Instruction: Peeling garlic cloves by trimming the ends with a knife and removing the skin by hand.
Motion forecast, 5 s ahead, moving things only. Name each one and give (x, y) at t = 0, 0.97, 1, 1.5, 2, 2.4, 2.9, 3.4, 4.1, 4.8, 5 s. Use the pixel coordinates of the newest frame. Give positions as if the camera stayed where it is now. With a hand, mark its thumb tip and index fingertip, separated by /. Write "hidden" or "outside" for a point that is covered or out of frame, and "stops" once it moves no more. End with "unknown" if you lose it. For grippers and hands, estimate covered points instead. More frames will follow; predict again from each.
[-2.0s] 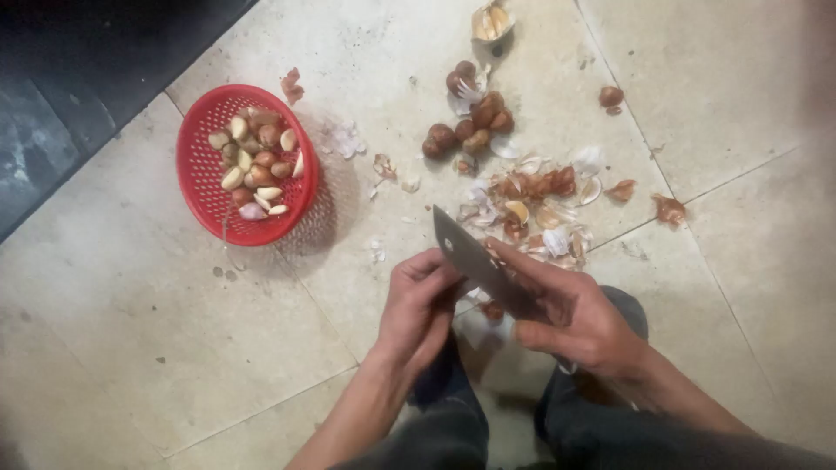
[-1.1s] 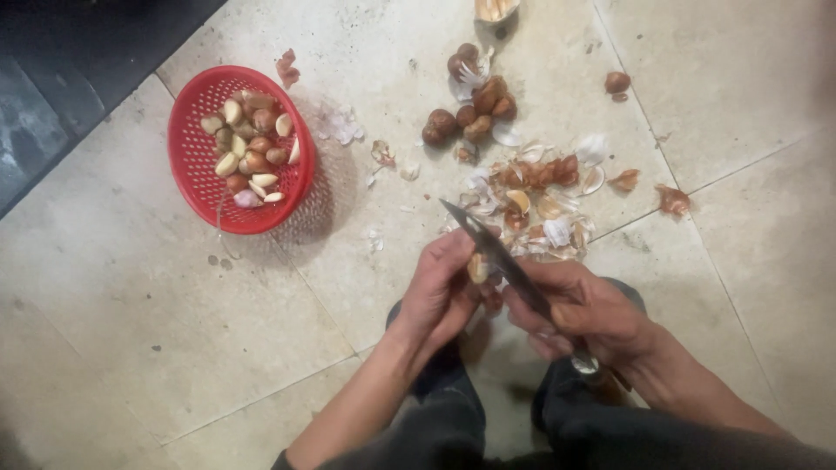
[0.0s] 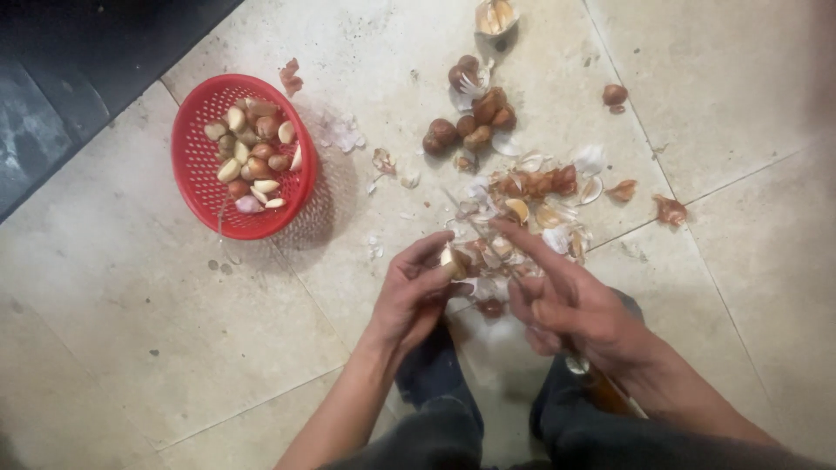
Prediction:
cleaver knife with wooden handle: (538, 303) (523, 333) (523, 333) (529, 329) (522, 326) (524, 324) (526, 320) (532, 313) (601, 277) (551, 306) (527, 310)
plump garlic clove: (452, 260) (449, 269) (449, 269) (456, 272) (454, 276) (461, 271) (454, 270) (441, 266) (272, 204) stops
yellowish garlic clove: (519, 209) (519, 209) (519, 209) (519, 209) (519, 209) (519, 209) (519, 209) (519, 209) (496, 228) (479, 243) (477, 269)
left hand: (448, 273)/(450, 234) (456, 285)/(441, 252) (456, 286)/(440, 253) (459, 285)/(444, 250) (467, 306)/(455, 258) (465, 297)/(463, 244) (454, 285)/(455, 250) (451, 278)/(452, 244) (508, 241)/(547, 207) (482, 259)/(475, 228) (480, 272)/(477, 250)
right hand: (533, 313)/(500, 223) (521, 340)/(460, 269) (521, 339)/(460, 271) (528, 334)/(471, 267) (515, 331)/(470, 273) (520, 322)/(472, 262) (522, 319)/(474, 259) (530, 315)/(482, 255) (595, 236)/(569, 200) (536, 276)/(524, 216) (502, 312)/(494, 223)

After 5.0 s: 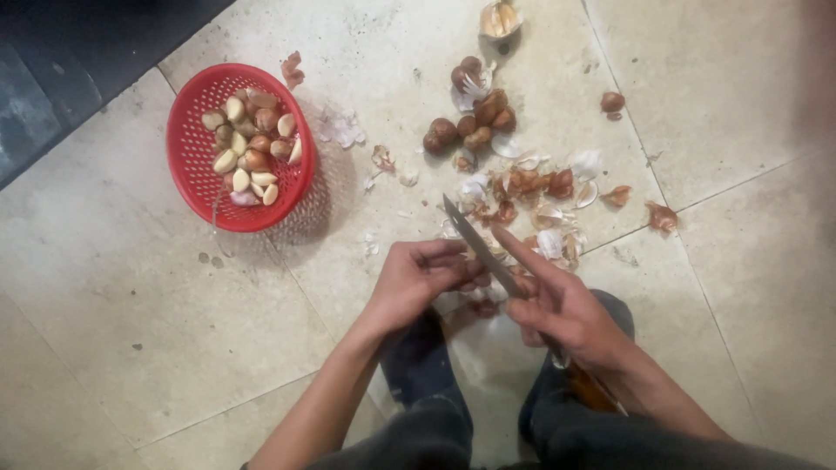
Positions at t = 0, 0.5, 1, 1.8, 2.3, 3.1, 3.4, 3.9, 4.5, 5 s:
cleaver knife with wooden handle: (525, 307) (520, 302) (533, 318) (561, 288) (530, 298) (517, 316) (523, 314) (531, 305) (609, 276) (606, 280)
yellowish garlic clove: (475, 266) (473, 267) (471, 267) (468, 267) (455, 254) (465, 264) (466, 261) (456, 271) (243, 181) hidden
left hand: (478, 269)/(475, 248) (475, 268)/(475, 262) (460, 254)/(479, 259) (461, 286)/(469, 242) (440, 249)/(449, 229) (452, 257)/(459, 243) (431, 258)/(459, 240) (449, 269)/(461, 239) (371, 203)/(352, 171) (495, 233)/(492, 211)
right hand: (502, 307)/(494, 221) (497, 317)/(491, 243) (531, 320)/(485, 266) (553, 269)/(515, 230) (514, 297)/(507, 239) (514, 315)/(474, 255) (519, 309)/(476, 256) (529, 300)/(482, 258) (606, 237)/(577, 212) (604, 240)/(578, 204)

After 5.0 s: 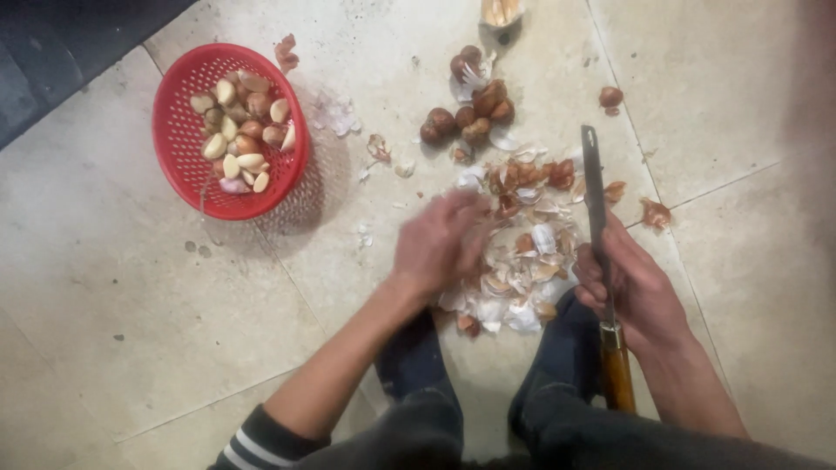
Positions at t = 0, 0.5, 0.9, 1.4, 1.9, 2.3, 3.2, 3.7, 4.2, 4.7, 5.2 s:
cleaver knife with wooden handle: (605, 272) (582, 259) (576, 237) stops
dark brown shallot bulb: (439, 124) (444, 201) (499, 256) (500, 140) (505, 122) stops
light brown shallot cluster: (472, 124) (472, 124) (472, 124) (460, 131) (444, 173) (425, 209) (424, 130) (429, 101) stops
reddish shallot cluster: (465, 63) (465, 63) (465, 63) (465, 63) (465, 63) (465, 63) (461, 61) (433, 166) (427, 195) (442, 182) (455, 167)
left hand: (492, 224)/(489, 202) (448, 207)/(450, 185) (491, 269)/(487, 244) (466, 123)/(447, 114) (444, 160)/(452, 167) (408, 166)/(439, 196) (445, 136)/(433, 113) (413, 132)/(436, 157) (408, 166)/(428, 206) (412, 148)/(425, 185) (417, 128)/(413, 135)
right hand: (603, 233)/(576, 196) (573, 215)/(631, 180) (480, 271)/(482, 234) (487, 160)/(496, 136) (445, 178)/(446, 155) (468, 174)/(462, 169) (451, 70)/(467, 42) (422, 138)/(440, 167) (409, 210)/(405, 175) (430, 125)/(437, 133) (466, 21)/outside

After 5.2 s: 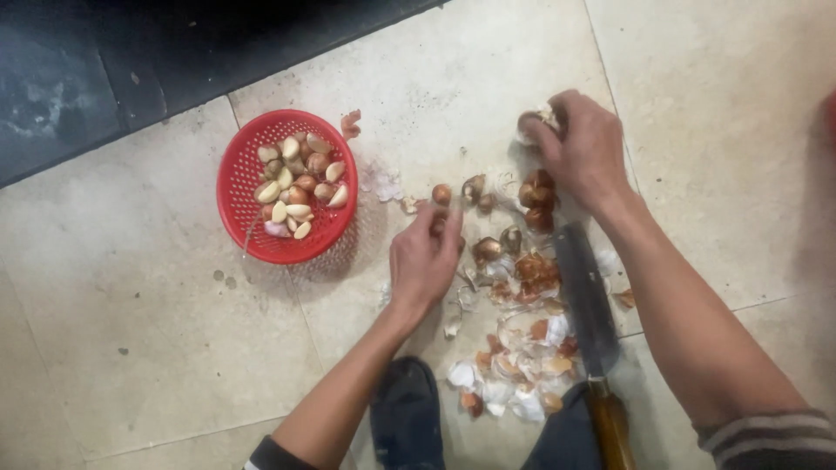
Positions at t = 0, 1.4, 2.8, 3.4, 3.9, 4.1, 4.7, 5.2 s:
cleaver knife with wooden handle: (594, 346) (594, 346) (594, 346) (597, 352) (608, 363) (570, 377) (516, 398) (518, 392)
partial garlic bulb: (545, 123) (460, 325) (448, 333) hidden hidden hidden hidden hidden
small garlic clove: hidden hidden hidden (435, 321) (454, 324) (470, 328) hidden hidden
left hand: (468, 217)/(461, 220) (445, 275)/(464, 318) (434, 293)/(454, 333) (443, 300)/(444, 308) (453, 320)/(453, 300) (462, 324)/(466, 312) (461, 334)/(471, 330) (477, 356)/(477, 331)
right hand: (523, 132)/(550, 118) (507, 310)/(506, 339) (436, 337)/(435, 312) (585, 292)/(602, 274) (620, 321)/(651, 301) (576, 346)/(586, 308) (482, 410)/(493, 327) (484, 402)/(493, 327)

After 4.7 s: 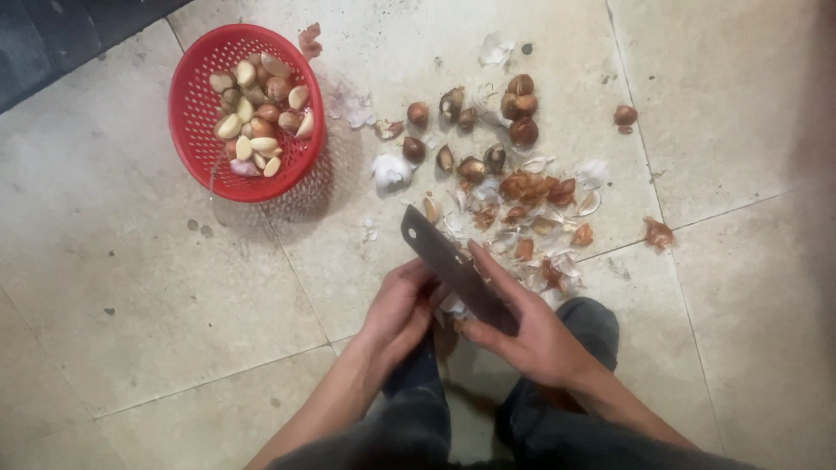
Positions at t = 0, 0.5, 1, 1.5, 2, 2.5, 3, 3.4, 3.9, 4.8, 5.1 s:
cleaver knife with wooden handle: (496, 311) (499, 306) (498, 309) (499, 305) (509, 315) (534, 297) (475, 321) (482, 312) (516, 304) (491, 320) (487, 309)
small garlic clove: hidden hidden hidden (449, 282) (446, 262) (443, 264) (448, 258) (448, 263) (449, 271) (447, 258) (449, 266)
left hand: (441, 259)/(451, 254) (458, 278)/(458, 255) (455, 273)/(458, 267) (458, 279)/(457, 279) (435, 257)/(461, 230) (434, 261)/(443, 243) (440, 242)/(454, 241) (434, 250)/(443, 239) (445, 255)/(451, 258) (437, 243)/(449, 240) (433, 247)/(444, 245)
right hand: (463, 326)/(472, 245) (465, 319)/(472, 246) (467, 324)/(472, 249) (479, 320)/(476, 249) (519, 307)/(467, 290) (531, 280)/(505, 246) (453, 345)/(457, 249) (460, 331)/(458, 257) (508, 304)/(484, 247) (479, 335)/(453, 260) (482, 324)/(461, 258)

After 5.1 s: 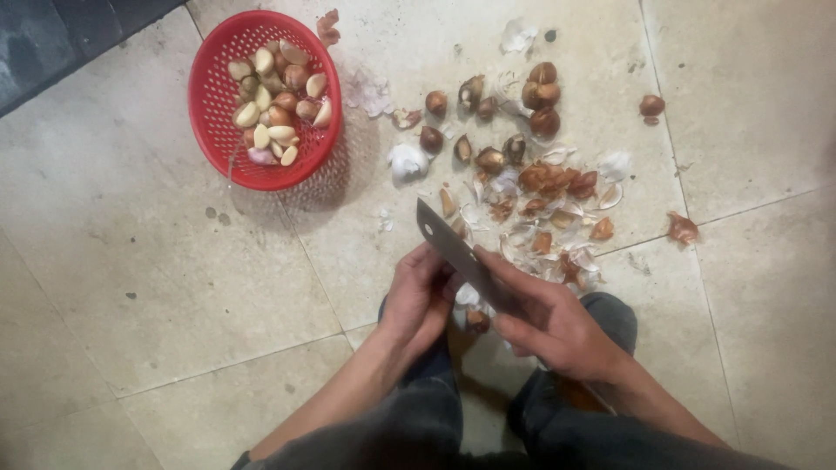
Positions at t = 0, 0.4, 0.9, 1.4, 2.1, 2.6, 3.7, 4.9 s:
cleaver knife with wooden handle: (506, 303) (558, 284) (510, 309) (510, 303) (536, 299) (548, 292) (527, 313) (530, 291)
small garlic clove: (466, 259) (469, 270) (463, 240) (467, 240) (471, 263) (465, 258) (474, 263) hidden
slim tan garlic clove: (448, 202) (448, 202) (448, 202) (448, 202) (448, 202) (448, 202) hidden (448, 222)
left hand: (451, 239)/(462, 237) (462, 259)/(476, 233) (452, 241)/(454, 209) (453, 243)/(455, 205) (464, 259)/(472, 232) (461, 274)/(467, 231) (468, 268)/(458, 187) (436, 219)/(438, 210)
right hand: (500, 318)/(479, 251) (556, 271)/(532, 218) (492, 321)/(472, 236) (499, 312)/(477, 245) (547, 291)/(496, 264) (552, 281)/(509, 248) (524, 321)/(485, 255) (513, 276)/(555, 206)

